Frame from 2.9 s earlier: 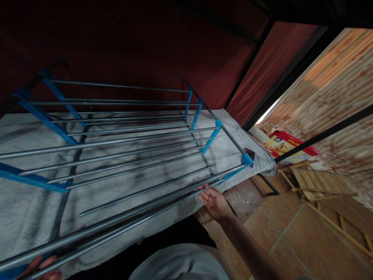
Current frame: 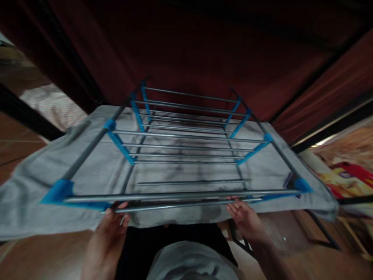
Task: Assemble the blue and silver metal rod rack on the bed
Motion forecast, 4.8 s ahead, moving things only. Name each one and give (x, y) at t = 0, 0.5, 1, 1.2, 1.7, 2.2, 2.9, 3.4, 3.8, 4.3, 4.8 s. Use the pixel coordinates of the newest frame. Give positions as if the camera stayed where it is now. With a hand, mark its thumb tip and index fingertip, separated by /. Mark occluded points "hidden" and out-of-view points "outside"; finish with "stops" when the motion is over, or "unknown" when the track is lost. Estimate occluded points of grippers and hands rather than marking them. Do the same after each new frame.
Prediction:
silver metal rod: (192, 205) (184, 203) (194, 203) (199, 205) (185, 209) (180, 210) (189, 208) (187, 208) (186, 207) (184, 207) (182, 206)
right hand: (236, 201)/(235, 199) (235, 199)/(233, 198) (196, 216)/(189, 214) (179, 217)/(171, 204) (175, 213)/(164, 205) (173, 215)/(162, 206) (128, 219)/(120, 208) (117, 220)/(111, 211) (119, 219)/(111, 214) (109, 220)/(113, 214) (105, 219)/(114, 212)

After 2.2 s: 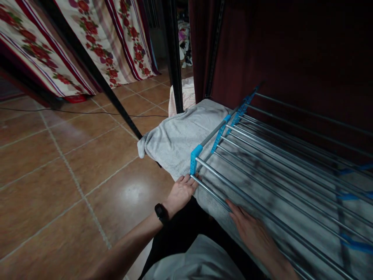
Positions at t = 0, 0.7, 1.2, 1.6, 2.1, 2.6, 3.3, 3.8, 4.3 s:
silver metal rod: (242, 219) (252, 226) (250, 225) (250, 223) (249, 221) stops
left hand: (193, 186)/(200, 181) (192, 187)/(199, 183) (192, 179)/(190, 176) (197, 177)/(197, 173) (197, 178)/(196, 178) (199, 179)/(199, 179) (201, 181)/(202, 179) (201, 178)/(202, 176) (202, 178)/(205, 171)
right hand: (233, 217)/(225, 201) (202, 190)/(199, 177) (195, 184)/(193, 175) (196, 184)/(192, 176) (192, 180)/(193, 178) (191, 178)/(194, 177) (192, 179)/(193, 176) (194, 178)/(194, 175) (195, 177)/(194, 175)

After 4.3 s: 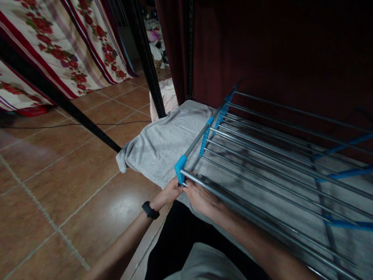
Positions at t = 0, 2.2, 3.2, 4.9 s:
silver metal rod: (244, 223) (257, 226) (247, 226) (266, 226)
right hand: (184, 188)/(184, 185) (236, 223)/(228, 220) (237, 225)/(232, 220) (254, 208)/(246, 201)

